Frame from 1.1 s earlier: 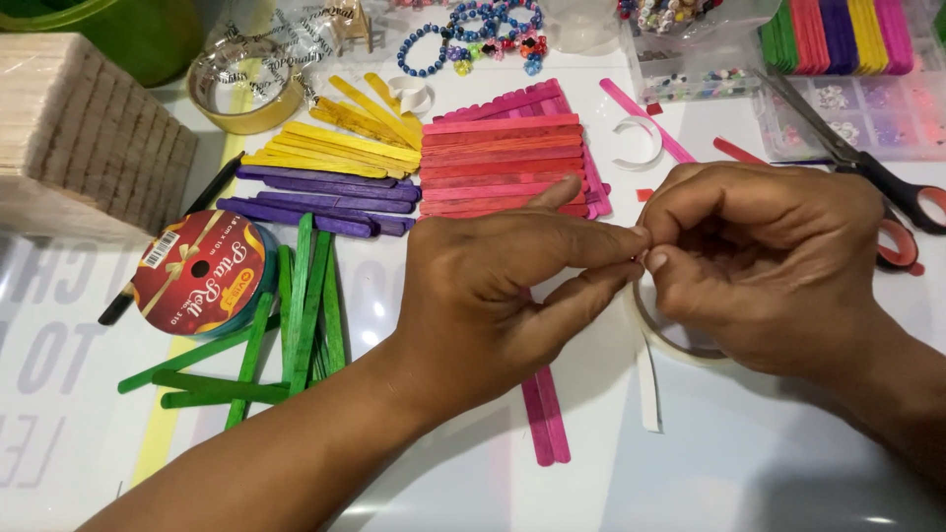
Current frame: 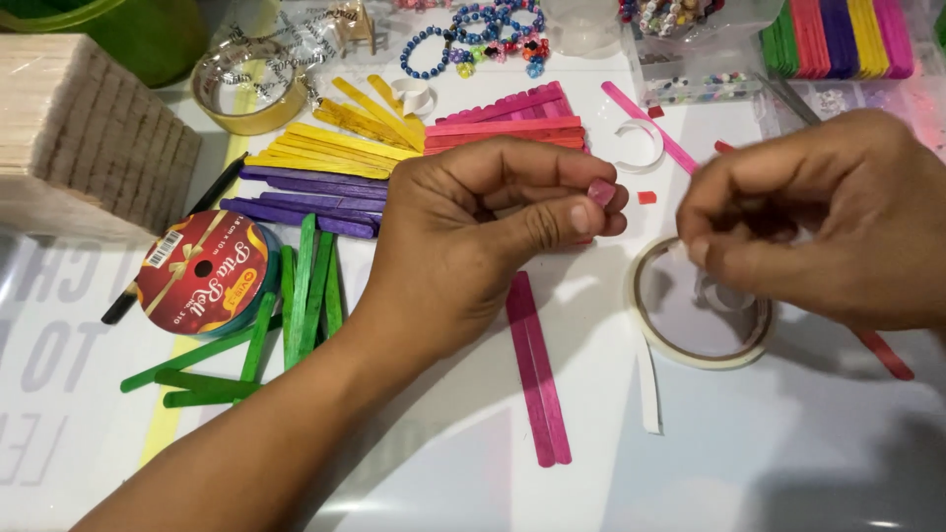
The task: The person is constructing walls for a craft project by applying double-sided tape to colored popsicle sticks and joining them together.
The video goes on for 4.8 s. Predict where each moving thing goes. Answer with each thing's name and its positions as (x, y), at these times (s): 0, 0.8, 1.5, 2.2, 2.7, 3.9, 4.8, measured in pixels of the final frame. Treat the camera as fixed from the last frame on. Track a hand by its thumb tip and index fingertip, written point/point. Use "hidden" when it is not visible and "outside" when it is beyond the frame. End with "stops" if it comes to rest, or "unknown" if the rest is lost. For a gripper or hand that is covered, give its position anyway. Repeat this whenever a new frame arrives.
small pink popsicle stick piece: (600, 194) (607, 212) (630, 284) (640, 260) (642, 226) (619, 241) (628, 252)
left hand: (599, 218)/(596, 175) (603, 236)/(612, 199) (622, 301)/(639, 264) (633, 282)/(636, 246) (620, 223)/(627, 220) (596, 258)/(586, 270) (613, 251)/(581, 290)
right hand: (694, 252)/(695, 262) (731, 250)/(698, 263) (673, 214)/(695, 178) (663, 295)/(662, 256) (642, 236)/(658, 222) (629, 239)/(637, 235) (625, 250)/(646, 245)

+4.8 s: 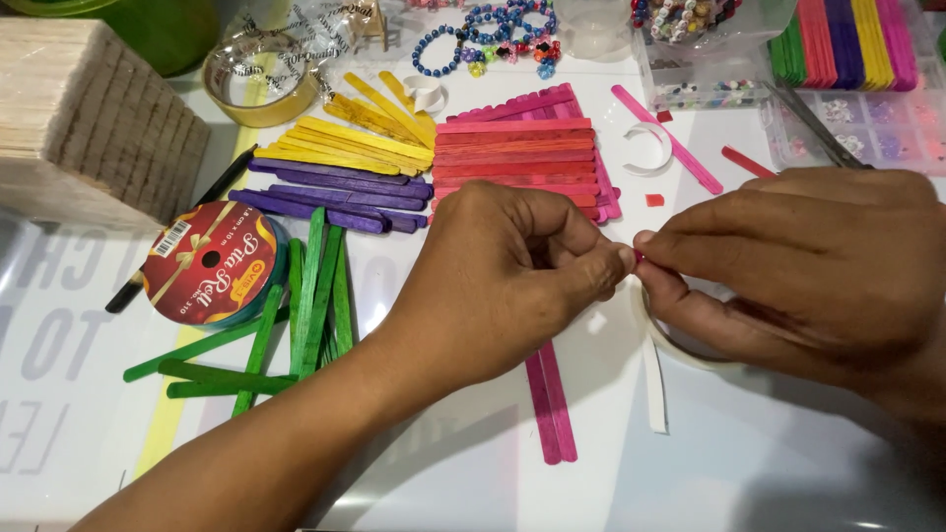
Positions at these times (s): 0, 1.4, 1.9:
small pink popsicle stick piece: (637, 257) (574, 374) (580, 374)
pink popsicle stick: (537, 371) (524, 349) (532, 350)
pink popsicle stick: (551, 368) (539, 348) (550, 342)
left hand: (622, 256)/(590, 294) (498, 391)/(523, 373) (493, 387)/(532, 378)
right hand: (634, 255)/(656, 251) (577, 368)/(579, 369) (589, 375)/(587, 368)

